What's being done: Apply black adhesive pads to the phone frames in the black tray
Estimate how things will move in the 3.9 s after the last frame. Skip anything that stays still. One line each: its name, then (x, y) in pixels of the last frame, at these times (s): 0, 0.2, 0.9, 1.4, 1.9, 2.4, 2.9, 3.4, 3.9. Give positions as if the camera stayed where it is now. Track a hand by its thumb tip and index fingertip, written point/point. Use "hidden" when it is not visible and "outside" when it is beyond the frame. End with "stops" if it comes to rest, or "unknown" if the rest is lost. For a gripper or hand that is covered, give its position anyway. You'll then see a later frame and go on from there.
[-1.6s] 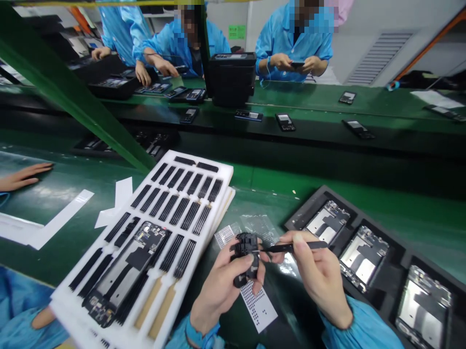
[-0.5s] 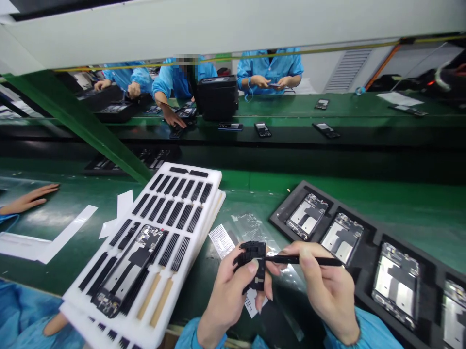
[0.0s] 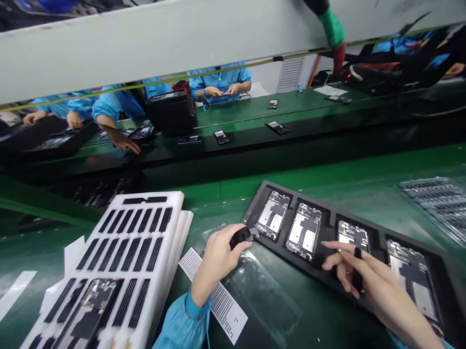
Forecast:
black tweezers: (358, 267) (337, 258) hidden hidden (259, 230) (212, 237) (210, 252) (208, 249) (220, 266)
stack of small black plastic phone parts: (242, 237) (258, 228) (267, 229) (234, 247) (196, 269) (208, 292) (206, 309) (208, 296) (189, 294)
left hand: (247, 242)/(247, 231) (260, 232)/(265, 225) (261, 230)/(271, 231) (254, 219)/(253, 194) (195, 266)/(197, 258) (196, 309)/(203, 269) (192, 326)/(198, 284) (199, 306)/(204, 271) (172, 275)/(199, 271)
right hand: (338, 245)/(325, 243) (326, 252)/(315, 249) (290, 259)/(273, 235) (282, 252)/(271, 237) (267, 205)/(257, 227) (205, 233)/(210, 242) (205, 250)/(206, 257) (203, 246)/(202, 252) (216, 260)/(208, 261)

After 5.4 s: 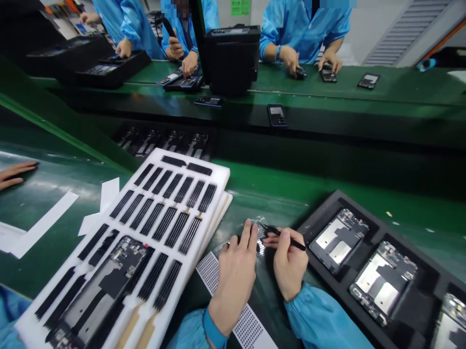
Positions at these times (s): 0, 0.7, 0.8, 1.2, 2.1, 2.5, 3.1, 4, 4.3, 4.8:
black tweezers: (282, 237) (283, 234) (285, 235) (321, 279) outside hidden hidden hidden outside (266, 244)
stack of small black plastic phone parts: hidden hidden (254, 234) (255, 283) (298, 284) (380, 291) (369, 295) (284, 261) (248, 247) (241, 265)
left hand: (237, 253)/(253, 226) (243, 249)/(256, 224) (246, 243)/(250, 222) (263, 279)/(267, 268) (313, 293)/(307, 280) (373, 297)/(384, 292) (368, 298)/(376, 298) (363, 270)/(366, 237) (263, 246)/(259, 244) (221, 279)/(231, 251)
right hand: (285, 230)/(279, 231) (281, 228)/(274, 227) (286, 228)/(278, 225) (319, 267)/(293, 274) outside outside outside/(379, 306) (413, 333)/(388, 318) outside/(457, 338) (264, 237)/(257, 240)

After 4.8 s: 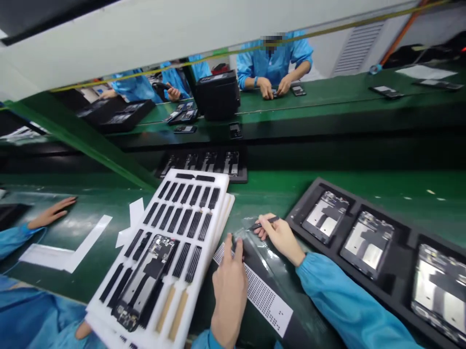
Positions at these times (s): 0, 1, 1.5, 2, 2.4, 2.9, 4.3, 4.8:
black tweezers: (264, 224) (270, 246) (274, 252) (281, 238) (276, 218) (278, 218) (324, 258) hidden
stack of small black plastic phone parts: (245, 236) (239, 266) (241, 267) (231, 256) (245, 226) hidden (277, 263) (287, 246)
left hand: (235, 261)/(240, 240) (229, 247)/(247, 249) (231, 249)/(247, 248) (230, 242)/(229, 237) (241, 239)/(250, 218) (247, 236)/(257, 218) (282, 256)/(292, 250) (297, 250)/(298, 254)
right hand: (259, 216)/(258, 224) (268, 238)/(258, 228) (269, 247)/(261, 234) (275, 231)/(268, 225) (274, 210)/(272, 215) (274, 213)/(271, 216) (315, 248)/(295, 247) (351, 274)/(327, 255)

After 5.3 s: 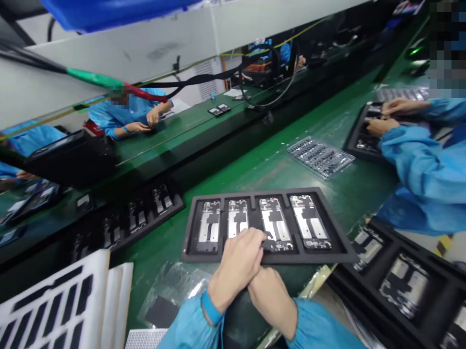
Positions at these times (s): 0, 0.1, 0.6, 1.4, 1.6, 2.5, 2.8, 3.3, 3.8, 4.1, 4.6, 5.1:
black tweezers: hidden hidden hidden hidden hidden (166, 273) (144, 300) (149, 303) (139, 318) (143, 317) (157, 263) (165, 261)
stack of small black plastic phone parts: hidden hidden hidden (286, 251) (269, 264) outside outside outside outside outside (137, 322) (135, 326)
left hand: (256, 249)/(263, 244) (268, 250)/(277, 245) (277, 257)/(291, 247) (273, 248)/(286, 248) (267, 244)/(277, 232) outside/(146, 334) outside/(153, 321) outside/(134, 333) outside/(139, 326) outside/(142, 326) (134, 339)/(143, 310) (160, 318)/(165, 277)
right hand: (253, 279)/(245, 277) (259, 292)/(248, 294) (326, 275)/(302, 265) (312, 276)/(292, 260) (311, 273)/(292, 257) (150, 271)/(168, 277) (134, 300)/(147, 303) (140, 298)/(145, 304) (133, 314)/(133, 320) (137, 313)/(135, 322) (149, 265)/(156, 269) (155, 262)/(165, 264)

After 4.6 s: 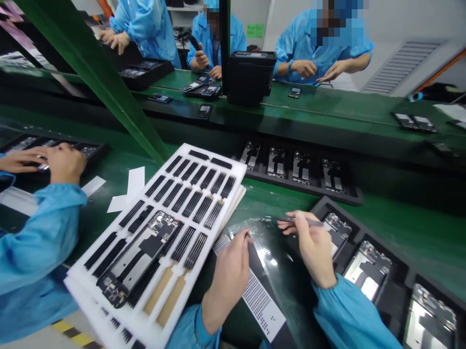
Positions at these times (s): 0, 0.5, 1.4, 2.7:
black tweezers: (300, 221) (283, 218) (316, 250) outside
stack of small black plastic phone parts: (247, 236) (253, 242) (269, 256) (399, 317)
left hand: (244, 245)/(252, 232) (245, 244)/(260, 221) (283, 249)/(289, 246) (417, 335)/(410, 307)
right hand: (297, 217)/(287, 220) (279, 211)/(274, 217) (314, 243)/(299, 247) outside

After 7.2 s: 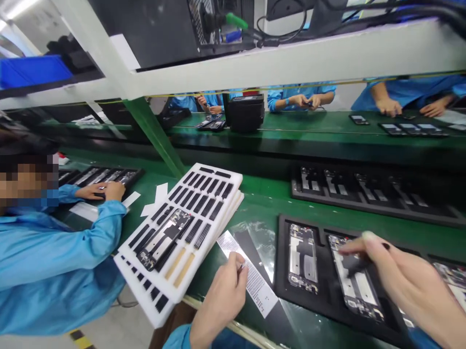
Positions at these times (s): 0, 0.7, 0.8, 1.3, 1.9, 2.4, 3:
black tweezers: (363, 258) (253, 224) (252, 223) (263, 232) (267, 233) (274, 210) (274, 213)
stack of small black plastic phone parts: (240, 269) (237, 255) (236, 253) (234, 243) (237, 247) hidden hidden
left hand: (242, 264)/(244, 266) (229, 253)/(240, 240) (230, 251)/(241, 239) (237, 233)/(245, 234) (240, 235)/(248, 234) (240, 234)/(248, 222) (243, 237)/(256, 224)
right hand: (355, 242)/(350, 250) (250, 220)/(248, 225) (250, 218)/(249, 225) (262, 226)/(257, 229) (266, 229)/(261, 231) (270, 206)/(269, 212) (269, 208)/(267, 213)

